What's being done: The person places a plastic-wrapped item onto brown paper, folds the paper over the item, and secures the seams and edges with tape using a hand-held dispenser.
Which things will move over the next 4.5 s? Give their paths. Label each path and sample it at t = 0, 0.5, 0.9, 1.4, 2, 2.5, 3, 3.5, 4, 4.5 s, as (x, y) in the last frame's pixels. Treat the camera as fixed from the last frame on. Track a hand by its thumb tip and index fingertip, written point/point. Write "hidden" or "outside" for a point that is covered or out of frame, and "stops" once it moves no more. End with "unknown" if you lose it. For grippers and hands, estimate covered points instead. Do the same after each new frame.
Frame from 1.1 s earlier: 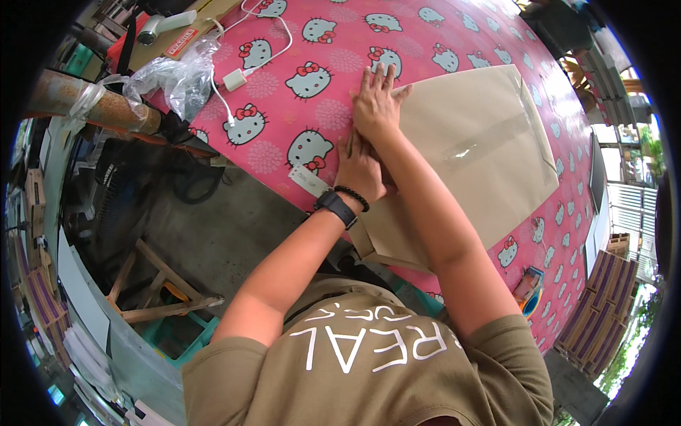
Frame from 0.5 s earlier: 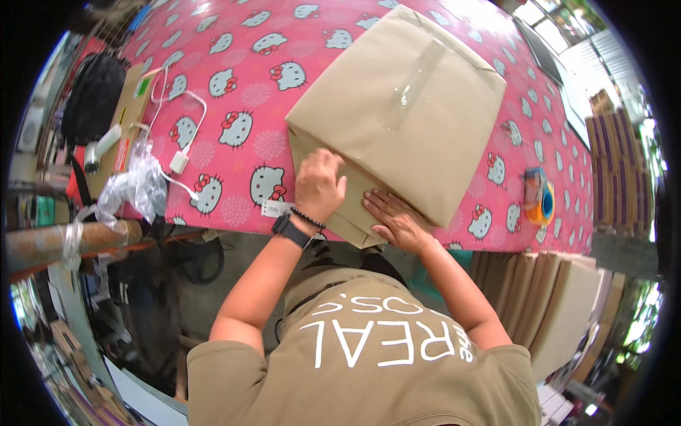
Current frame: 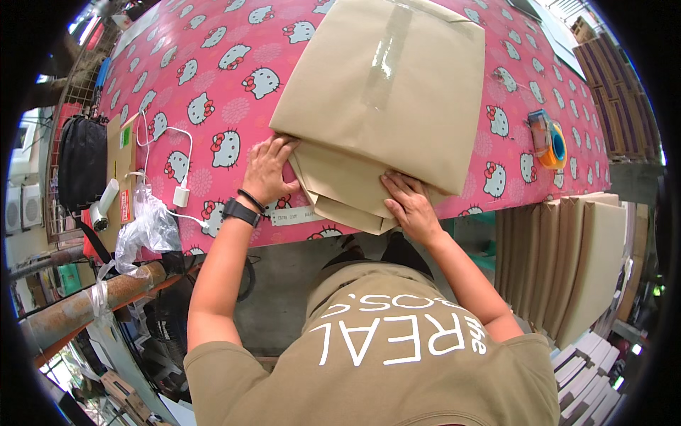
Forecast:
brown paper-wrapped package: (381, 106) (386, 90) (389, 91) (400, 95) (403, 93) (397, 88) (388, 79) (379, 69) (373, 64) (373, 64)
tape dispenser with yellow roll: (548, 141) (548, 141) (548, 141) (548, 141) (548, 141) (548, 136) (501, 91) (413, 110) (408, 108) (386, 95)
left hand: (295, 173)/(303, 148) (322, 127)/(318, 127) (325, 109)/(305, 112) (357, 143)/(367, 142) (368, 126)/(333, 108) (384, 122)/(321, 84) (377, 106)/(329, 80) (295, 61)/(277, 51) (382, 65)/(386, 83) (304, 63)/(297, 71)
right hand: (388, 202)/(386, 178) (466, 204)/(468, 193) (401, 135)/(415, 135) (389, 125)/(397, 127) (392, 117)/(398, 121) (532, 126)/(553, 126) (518, 115)/(511, 68) (439, 136)/(424, 79) (440, 136)/(425, 78) (405, 104)/(383, 68)

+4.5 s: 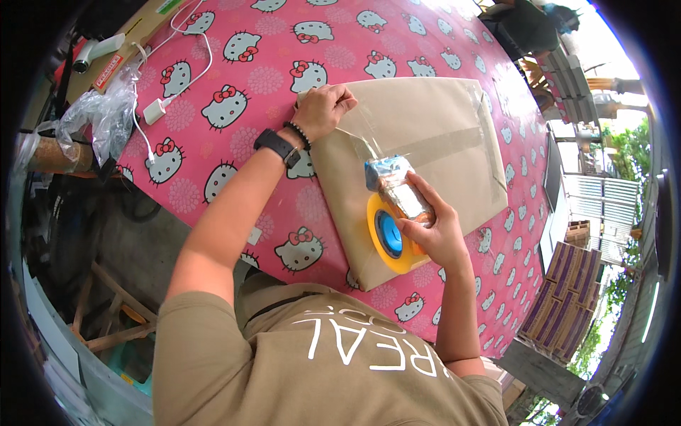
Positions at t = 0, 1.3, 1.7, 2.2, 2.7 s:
brown paper-wrapped package: (410, 160) (401, 168) (395, 174) (403, 175) (414, 166)
tape dispenser with yellow roll: (397, 213) (394, 211) (400, 233) (435, 323) (473, 299)
left hand: (359, 103)/(347, 101) (368, 146)/(372, 113) (377, 136)/(370, 99) (385, 169)/(391, 131) (402, 281)/(425, 260)
right hand: (401, 223)/(412, 175) (388, 178)/(393, 161) (398, 207)/(400, 187) (396, 325)/(407, 311) (450, 296)/(482, 279)

